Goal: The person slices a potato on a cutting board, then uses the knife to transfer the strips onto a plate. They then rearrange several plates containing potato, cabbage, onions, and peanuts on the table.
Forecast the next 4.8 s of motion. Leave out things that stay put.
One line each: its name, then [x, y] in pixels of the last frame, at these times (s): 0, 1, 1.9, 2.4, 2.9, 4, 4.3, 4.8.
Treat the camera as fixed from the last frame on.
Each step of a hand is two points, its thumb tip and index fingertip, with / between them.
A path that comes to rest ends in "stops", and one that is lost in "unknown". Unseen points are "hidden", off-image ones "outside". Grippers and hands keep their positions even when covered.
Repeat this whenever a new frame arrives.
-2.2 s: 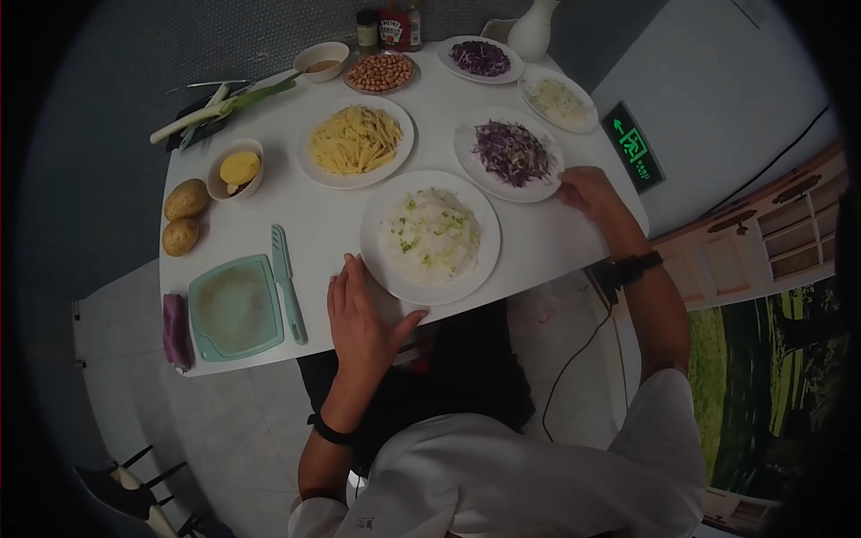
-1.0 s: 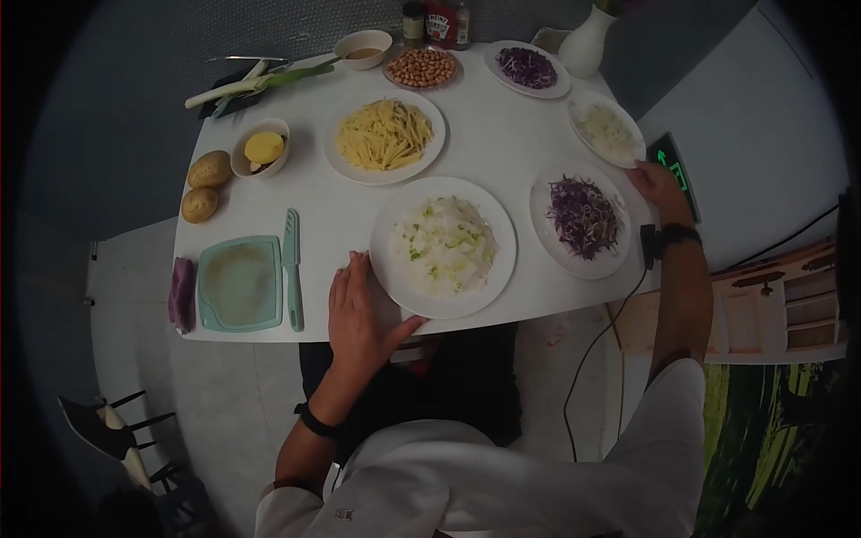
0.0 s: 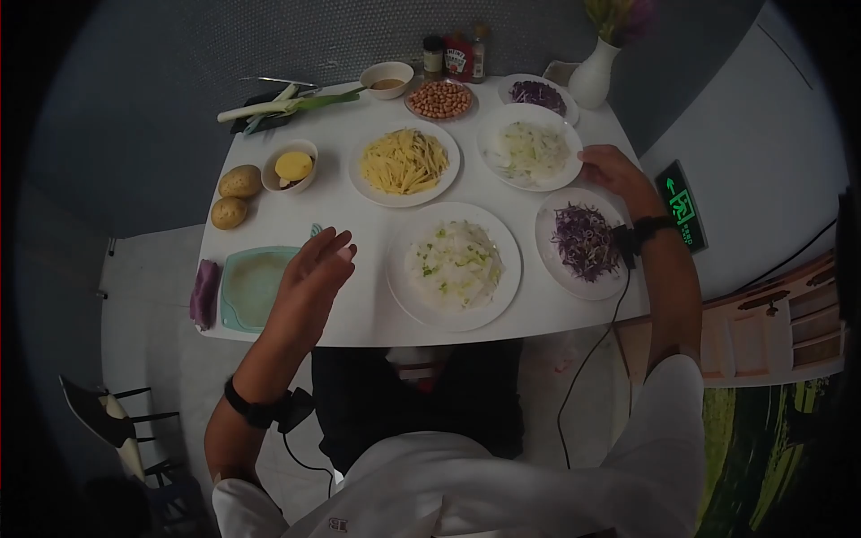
plate of mixed purple cabbage and onion: [584, 243] [584, 243] [586, 244] [572, 254] stops
smaller plate of sliced onion: [530, 148] [506, 161] [506, 161] [506, 161] [506, 161] [484, 158] [457, 156] [457, 156]
large plate of chopped onion: [453, 265] [453, 265] [451, 265] [451, 257] [452, 257] [448, 255] [446, 256] [426, 261]
left hand: [346, 254]/[335, 225] [361, 210]/[346, 193] [431, 331]/[381, 263] [425, 321]/[379, 253] [428, 323]/[382, 252] [435, 326]/[374, 254] [438, 325]/[378, 253] [431, 327]/[365, 261]
right hand: [579, 152]/[576, 153] [568, 149]/[576, 162] [630, 255]/[629, 253] [621, 259]/[619, 258] [634, 223]/[633, 226] [549, 163]/[546, 156] [527, 204]/[521, 198] [503, 227]/[494, 216]

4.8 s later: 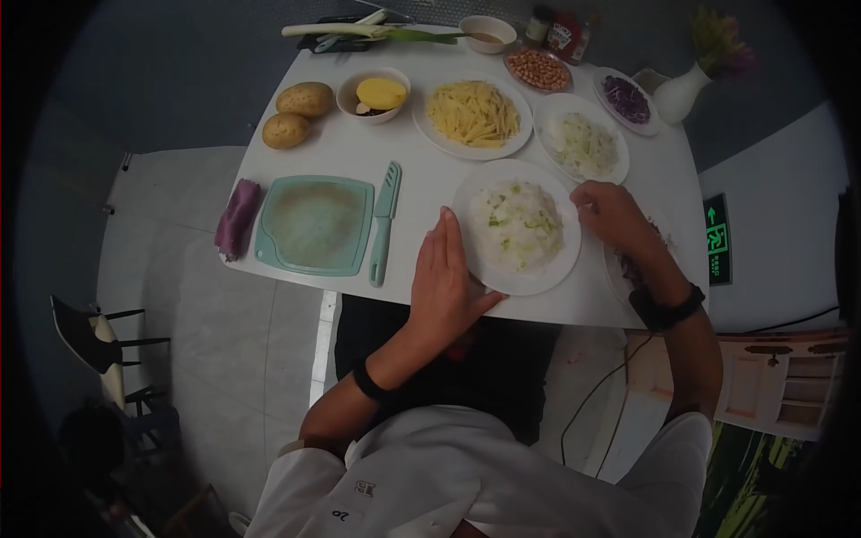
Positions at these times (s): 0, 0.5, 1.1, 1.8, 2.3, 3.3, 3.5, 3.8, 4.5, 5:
large plate of chopped onion: [517, 227] [503, 224] [471, 214] stops
small bowl with peeled potato: [374, 95] [374, 95] [373, 91] [341, 66] [311, 62] [311, 62] [311, 62] [311, 62] [337, 68] [317, 73]
larger unpeeled potato: [305, 100] [305, 100] [305, 100] [305, 100] [305, 100] [304, 112] stops
right hand: [583, 212]/[575, 198] [455, 94]/[459, 91] [402, 76]/[406, 76] [372, 61]/[376, 60] [293, 118]/[281, 100] [306, 103]/[277, 106] [302, 107]/[280, 109] [307, 112]/[276, 114] [359, 66]/[363, 70] [354, 57]/[362, 60]

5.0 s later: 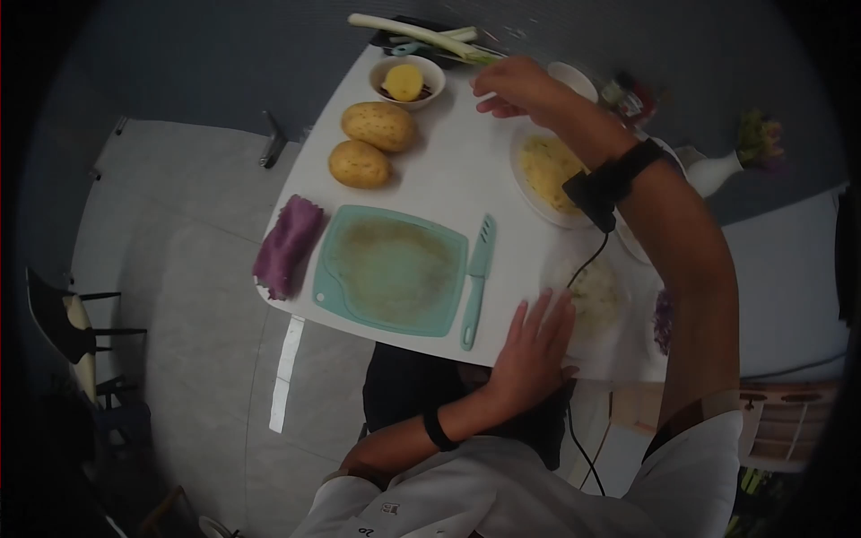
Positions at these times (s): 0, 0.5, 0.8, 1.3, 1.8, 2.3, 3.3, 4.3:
left hand: [573, 374]/[570, 307] [564, 373]/[567, 308] [560, 365]/[568, 303] [556, 360]/[565, 299] [557, 359]/[565, 300] [558, 359]/[557, 293] [559, 358]/[553, 293] [565, 361]/[554, 289]
right hand: [473, 82]/[474, 87] [712, 189]/[699, 183] [686, 240]/[683, 243] [668, 231]/[666, 231] [700, 256]/[697, 261] [686, 332]/[682, 329] [669, 229]/[665, 229] [635, 158]/[637, 161]

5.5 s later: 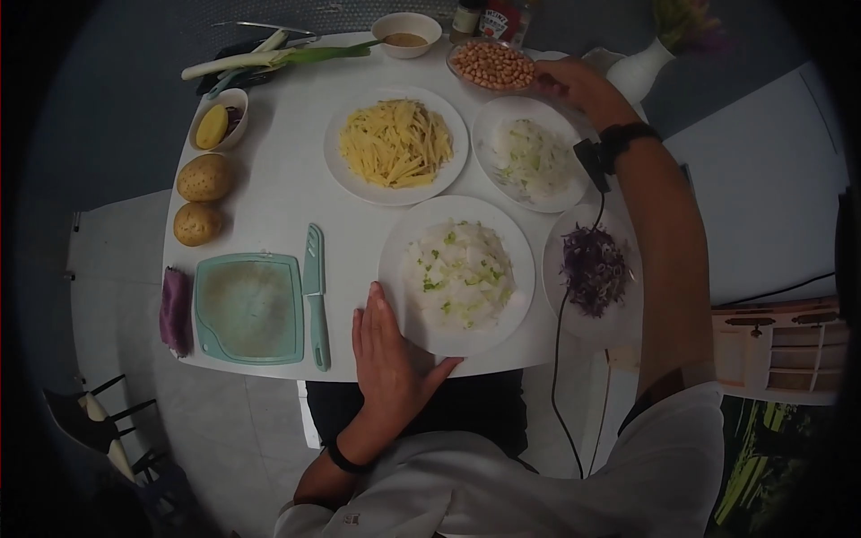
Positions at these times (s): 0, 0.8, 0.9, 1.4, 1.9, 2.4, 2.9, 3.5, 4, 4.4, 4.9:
smaller plate of sliced onion: [531, 155] [531, 155] [531, 155] [531, 155] [531, 155] [531, 155] [528, 154] [502, 119] [487, 101] [490, 93] [490, 93]
plate of potato strips: [397, 144] [397, 144] [397, 144] [397, 144] [397, 144] [397, 144] [396, 143] [376, 134] [370, 135] [371, 135] [381, 134]
glass dish of peanuts: [492, 66] [624, 179] stops
plate of shredded purple cabbage: [581, 88] [581, 88] [581, 88] [581, 88] [575, 86] [566, 84] stops
left hand: [454, 358]/[384, 295] [444, 360]/[382, 299] [445, 368]/[377, 299] [312, 320]/[289, 240] [294, 189]/[303, 184] [317, 167]/[329, 173] [325, 158]/[339, 159] [293, 139]/[303, 136] [288, 147]/[299, 143] [287, 150]/[299, 149] [367, 327]/[344, 284]
right hand: [531, 65]/[530, 72] [652, 199]/[651, 201] [654, 200]/[653, 203] [614, 132]/[617, 140] [610, 120]/[612, 126] [604, 125]/[603, 127] [589, 143]/[584, 144] [560, 130]/[561, 134] [543, 123]/[545, 124] [570, 141]/[566, 142] [534, 210]/[528, 208]

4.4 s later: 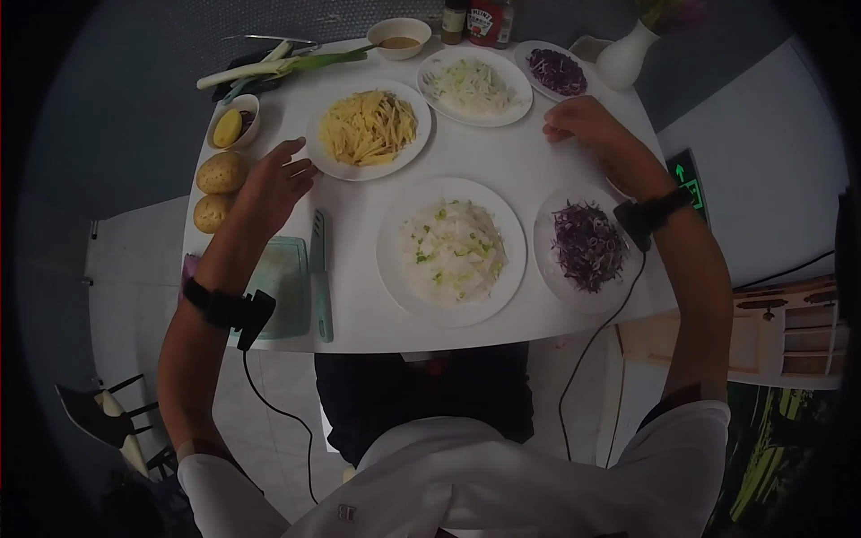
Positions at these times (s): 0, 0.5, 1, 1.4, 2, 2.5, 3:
left hand: [292, 143]/[304, 144] [355, 286]/[342, 258] [370, 292]/[356, 266] [321, 244]/[314, 216] [287, 166]/[300, 163] [278, 163]/[292, 162] [280, 164]/[295, 162]
right hand: [552, 121]/[549, 123] [519, 187]/[515, 187] [506, 206]/[499, 204] [500, 155]/[501, 160] [578, 113]/[581, 121] [618, 105]/[620, 113] [608, 104]/[608, 111]

